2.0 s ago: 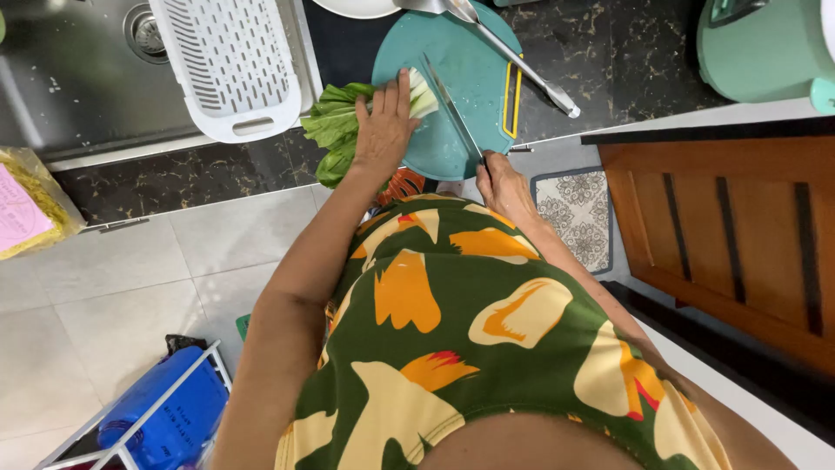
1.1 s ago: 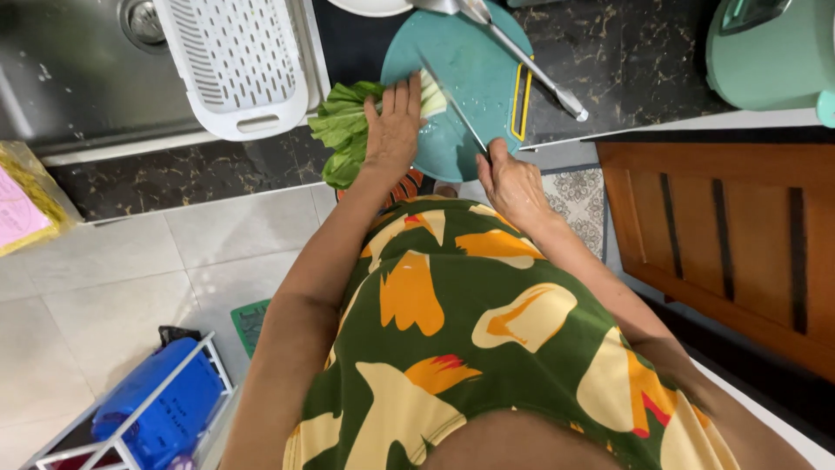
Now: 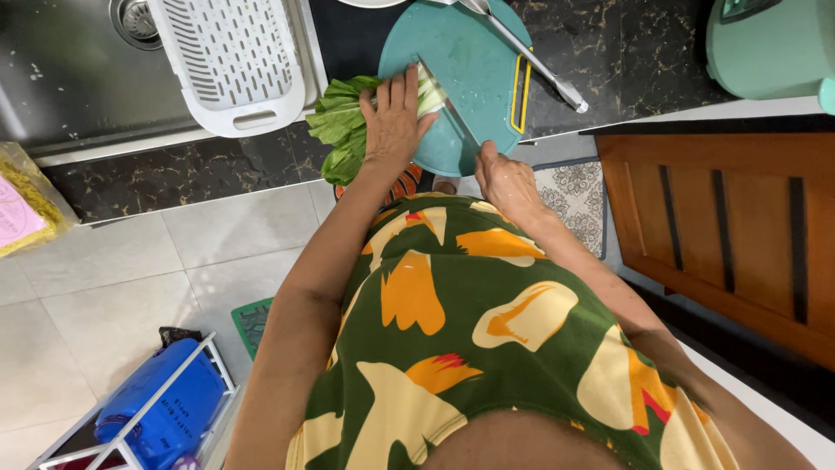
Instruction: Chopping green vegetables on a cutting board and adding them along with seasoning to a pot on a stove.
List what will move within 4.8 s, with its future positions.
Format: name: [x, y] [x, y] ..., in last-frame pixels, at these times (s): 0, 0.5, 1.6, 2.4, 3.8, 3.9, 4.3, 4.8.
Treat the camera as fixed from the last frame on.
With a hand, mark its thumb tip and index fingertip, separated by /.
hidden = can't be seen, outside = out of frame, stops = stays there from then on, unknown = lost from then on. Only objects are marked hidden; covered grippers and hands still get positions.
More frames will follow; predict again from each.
kitchen knife with dark handle: [457, 119] [465, 118] [449, 108] [459, 131] [471, 101] [444, 78] stops
bunch of leafy greens with white stems: [363, 117] [363, 117] [362, 120] [366, 125] [358, 126] [357, 127] [354, 126] [342, 126]
left hand: [438, 111]/[411, 66] [430, 108]/[415, 70] [430, 107]/[415, 70] [421, 117]/[419, 76] [429, 112]/[411, 79] [428, 112]/[410, 78] [426, 112]/[409, 78] [412, 110]/[399, 80]
right hand: [478, 161]/[486, 162] [485, 164]/[494, 164] [463, 144]/[465, 147] [471, 163]/[477, 164] [478, 131]/[500, 130] [473, 126]/[496, 121] [441, 96]/[441, 92] [404, 89]/[410, 81]

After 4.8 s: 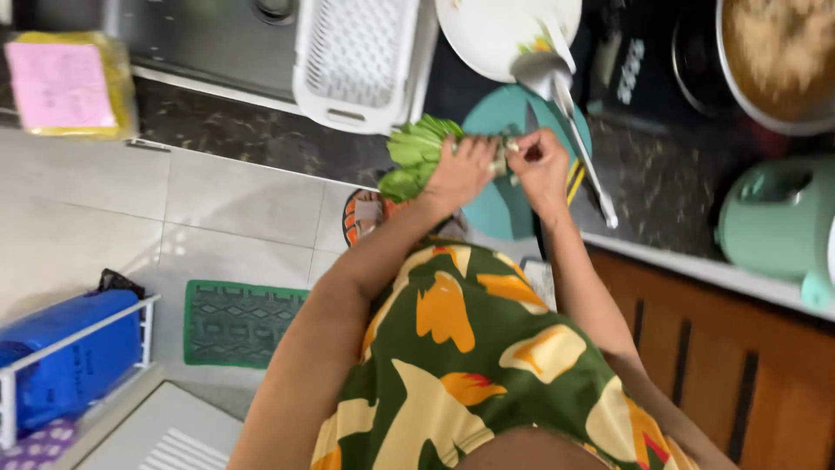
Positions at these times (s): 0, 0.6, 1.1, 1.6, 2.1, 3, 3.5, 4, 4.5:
kitchen knife with dark handle: [535, 144] [535, 144] [535, 144] [553, 169] [548, 184] [521, 185] [516, 174] [513, 172] [523, 188]
bunch of leafy greens with white stems: [431, 157] [414, 156] [427, 157] [453, 161] [456, 160] [451, 156] [449, 157] [453, 159] [449, 164]
left hand: [496, 169]/[495, 141] [482, 164]/[479, 135] [484, 174]/[489, 148] [516, 176]/[518, 144] [517, 174]/[517, 156] [516, 167]/[510, 153] [514, 165]/[510, 154] [516, 176]/[511, 153] [503, 172]/[510, 154]
right hand: [509, 151]/[518, 146] outside [495, 152]/[497, 130] [547, 211]/[557, 196] [555, 218]/[554, 225] [534, 234]/[531, 226] [528, 211]/[521, 199] [516, 209]/[518, 200] [525, 217]/[530, 215]

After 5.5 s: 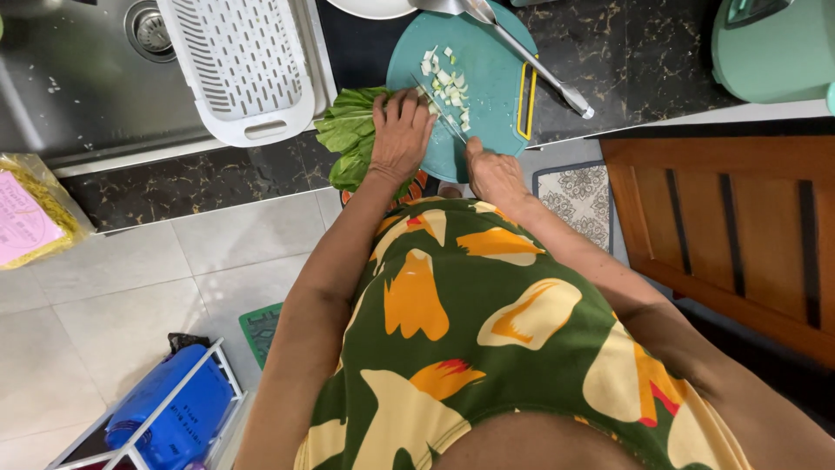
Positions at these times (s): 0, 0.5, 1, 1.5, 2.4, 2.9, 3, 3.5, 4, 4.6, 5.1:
kitchen knife with dark handle: [450, 125] [437, 112] [451, 117] [454, 136] [448, 128] [446, 124] [446, 118] [441, 120] [443, 114] [442, 128] [426, 110]
left hand: [434, 114]/[424, 100] [432, 114]/[422, 101] [436, 123]/[424, 105] [428, 129]/[421, 111] [424, 116]/[421, 105] [423, 110]/[418, 100] [421, 110]/[418, 101] [421, 111]/[421, 106] [419, 115]/[418, 108] [422, 116]/[415, 111] [432, 129]/[422, 117]
right hand: [475, 165]/[474, 150] [460, 147]/[458, 135] [461, 143]/[471, 140] [468, 166]/[476, 169] [463, 160]/[472, 164] [466, 159]/[473, 151] [460, 157]/[473, 155] [466, 158]/[461, 150] [457, 146]/[466, 149] [473, 160]/[467, 156] [454, 147]/[451, 136]

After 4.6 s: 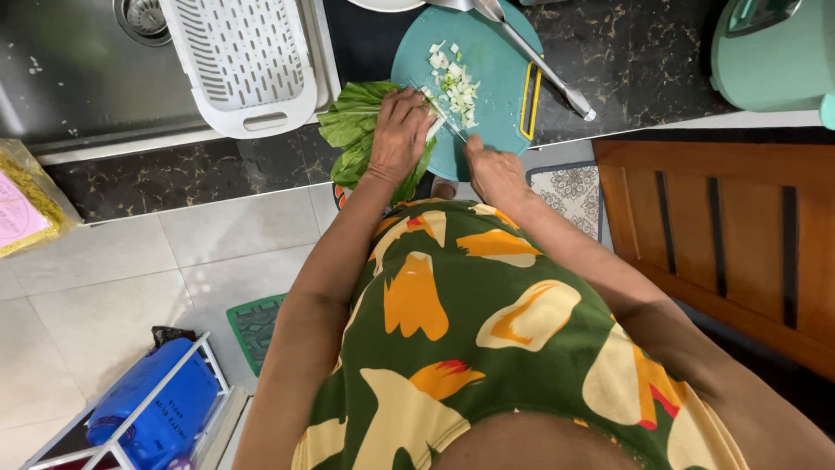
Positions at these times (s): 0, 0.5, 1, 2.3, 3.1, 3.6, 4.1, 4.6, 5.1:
kitchen knife with dark handle: [451, 127] [436, 108] [439, 106] [464, 124] [456, 111] [460, 128] [442, 106] [449, 114] [477, 110]
bunch of leafy greens with white stems: [372, 132] [378, 141] [382, 145] [384, 127] [384, 130] [384, 128] [381, 125] [387, 136] [398, 127]
left hand: [435, 115]/[428, 109] [446, 128]/[435, 115] [440, 131]/[438, 118] [445, 115]/[443, 107] [444, 119]/[442, 113] [441, 118]/[440, 113] [441, 113]/[439, 109] [446, 123]/[441, 114] [454, 108]/[451, 104]
right hand: [482, 161]/[475, 156] [463, 147]/[460, 135] [466, 147]/[463, 133] [487, 163]/[485, 156] [466, 138]/[477, 139] [482, 168]/[487, 160] [460, 140]/[464, 129] [463, 142]/[472, 142] [484, 144]/[494, 149]

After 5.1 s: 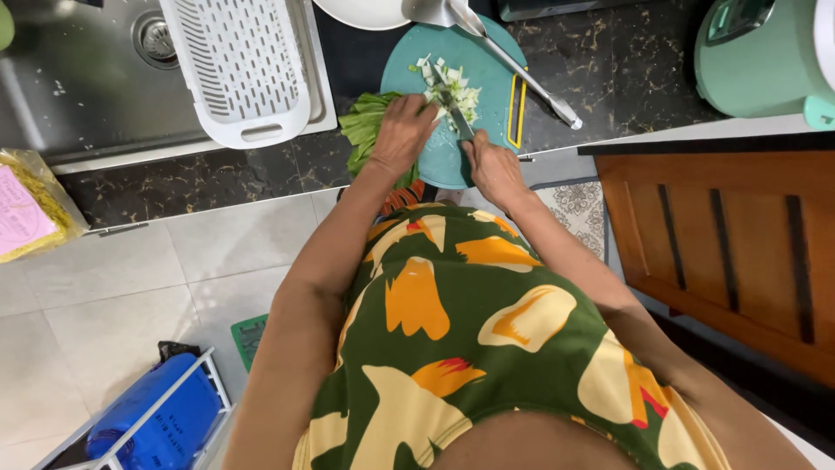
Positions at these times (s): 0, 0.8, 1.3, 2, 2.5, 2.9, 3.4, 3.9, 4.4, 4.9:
kitchen knife with dark handle: [458, 115] [447, 116] [446, 112] [454, 131] [440, 118] [447, 119] [452, 140] [443, 124] stops
left hand: [438, 114]/[434, 111] [439, 114]/[432, 112] [435, 123]/[433, 115] [431, 121]/[431, 112] [429, 123]/[428, 115] [432, 132]/[430, 120] [426, 127]/[425, 115] stops
right hand: [465, 147]/[476, 152] [462, 149]/[466, 148] [455, 141]/[469, 146] [470, 167]/[476, 165] [452, 147]/[461, 147] [459, 151]/[471, 156] [468, 169]/[478, 171] [454, 156]/[464, 158] [452, 153]/[465, 155] [463, 158]/[477, 163]

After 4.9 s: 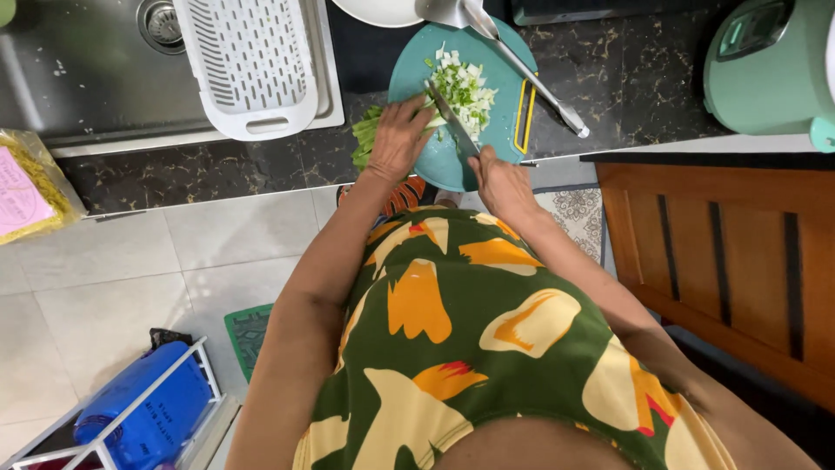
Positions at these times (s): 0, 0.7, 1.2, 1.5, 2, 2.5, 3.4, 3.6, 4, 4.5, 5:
kitchen knife with dark handle: [457, 129] [440, 120] [441, 121] [448, 129] [454, 137] [462, 146] [452, 136] [451, 136] [453, 133] [457, 143] [446, 128]
bunch of leafy greens with white stems: [391, 133] [389, 133] [393, 137] [397, 141] [399, 144] [399, 143] [401, 146] [403, 149] [396, 144] [397, 139] [397, 136]
left hand: [434, 125]/[433, 115] [431, 126]/[432, 112] [446, 139]/[433, 118] [439, 126]/[433, 122] [436, 125]/[431, 125] [444, 130]/[433, 123] [449, 139]/[435, 124] [454, 158]/[434, 128] [424, 138]/[433, 118] [426, 134]/[432, 120] [431, 131]/[434, 115]
right hand: [469, 162]/[482, 168] [451, 148]/[460, 150] [451, 148]/[462, 151] [459, 156]/[471, 160] [463, 168]/[475, 172] [473, 174]/[485, 176] [463, 159]/[474, 161] [463, 162]/[474, 163] [463, 159]/[476, 165] [468, 171]/[479, 173] [453, 154]/[466, 159]

